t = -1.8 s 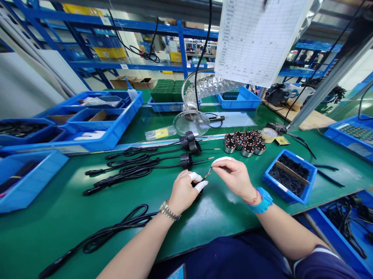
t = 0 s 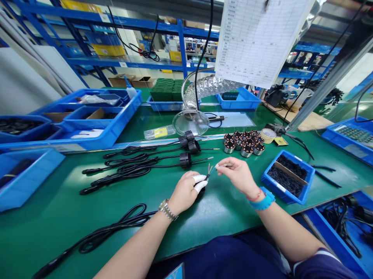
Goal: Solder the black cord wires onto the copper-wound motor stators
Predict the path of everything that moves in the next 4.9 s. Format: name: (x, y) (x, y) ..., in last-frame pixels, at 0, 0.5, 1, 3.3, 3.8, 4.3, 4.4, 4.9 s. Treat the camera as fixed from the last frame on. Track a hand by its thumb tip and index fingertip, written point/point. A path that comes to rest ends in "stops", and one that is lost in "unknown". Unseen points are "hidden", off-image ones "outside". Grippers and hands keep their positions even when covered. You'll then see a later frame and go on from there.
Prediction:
black cord with round cap: (131, 221) (131, 221) (131, 221) hidden hidden (142, 214) (141, 213) (153, 181)
small blue two-compartment bin: (288, 175) (288, 175) (288, 175) outside hidden hidden hidden hidden
right hand: (217, 169)/(217, 167) (218, 164)/(219, 162) (210, 179)/(210, 169) outside (258, 215)/(256, 211) (236, 205)/(227, 202) (222, 204)/(211, 197) (205, 171)/(200, 167)

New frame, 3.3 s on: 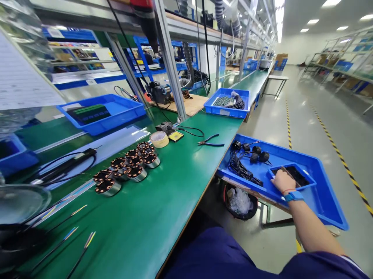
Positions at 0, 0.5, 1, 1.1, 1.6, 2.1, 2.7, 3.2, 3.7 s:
right hand: (271, 176)/(277, 174) (163, 238)/(163, 232) (121, 265)/(106, 276) outside outside outside outside outside unknown

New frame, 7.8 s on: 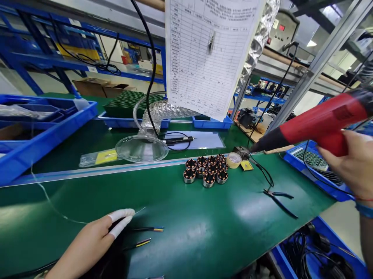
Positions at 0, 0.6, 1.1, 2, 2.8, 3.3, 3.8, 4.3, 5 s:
thin silver solder wire: (45, 194) (50, 192) (52, 193) hidden (53, 193) stops
red heat gun: (321, 122) (261, 132) (255, 132) (255, 132) (261, 136) (262, 138) (262, 141) (258, 138) (253, 133)
right hand: (311, 152)/(332, 138) (268, 147)/(277, 137) (263, 146)/(270, 136) (262, 145)/(269, 136) (270, 151)/(277, 140) (272, 154)/(279, 142) (273, 158)/(281, 145) (265, 155)/(275, 142) (261, 147)/(269, 137)

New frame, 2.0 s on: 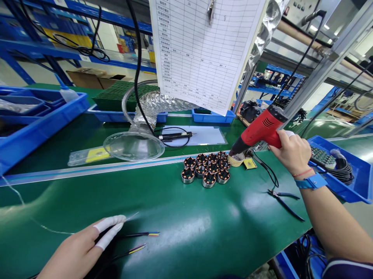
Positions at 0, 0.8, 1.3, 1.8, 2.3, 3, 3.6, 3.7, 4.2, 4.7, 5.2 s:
red heat gun: (262, 128) (269, 134) (271, 135) (271, 139) (266, 135) (261, 130) (256, 126) (258, 124) (242, 120) (244, 123) (242, 124)
right hand: (270, 144)/(279, 133) (280, 151)/(289, 138) (282, 154)/(291, 141) (283, 159)/(293, 144) (274, 156)/(287, 141) (270, 147)/(280, 135) (266, 144)/(275, 131) (266, 142)/(276, 129) (252, 137)/(260, 124) (254, 142)/(263, 127) (254, 143)/(262, 128)

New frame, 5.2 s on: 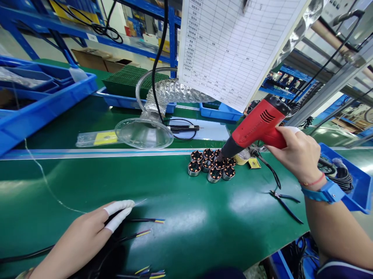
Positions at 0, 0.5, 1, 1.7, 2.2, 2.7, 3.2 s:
red heat gun: (258, 123) (258, 132) (256, 130) (240, 113) (239, 117) (237, 119) (248, 110)
right hand: (268, 143)/(278, 130) (272, 150)/(281, 135) (272, 148)/(278, 133) (254, 133)/(260, 118) (253, 137)/(259, 123) (251, 138)/(258, 124) (262, 131)/(267, 118)

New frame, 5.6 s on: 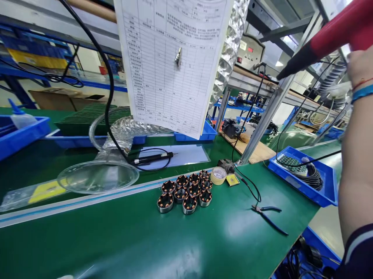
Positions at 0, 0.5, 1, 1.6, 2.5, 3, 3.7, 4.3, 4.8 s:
thin silver solder wire: hidden hidden outside outside outside outside (37, 227) (49, 223) (32, 230)
red heat gun: hidden (296, 174) (283, 178) (269, 189) stops
soldering iron: (238, 171) (238, 171) (238, 171) (236, 170) (249, 189) (192, 211) (156, 236) (159, 230) (157, 232)
copper-wound motor stator: (165, 203) (165, 203) (165, 203) (165, 203) (165, 203) (165, 203) (145, 246) (146, 243) (145, 242)

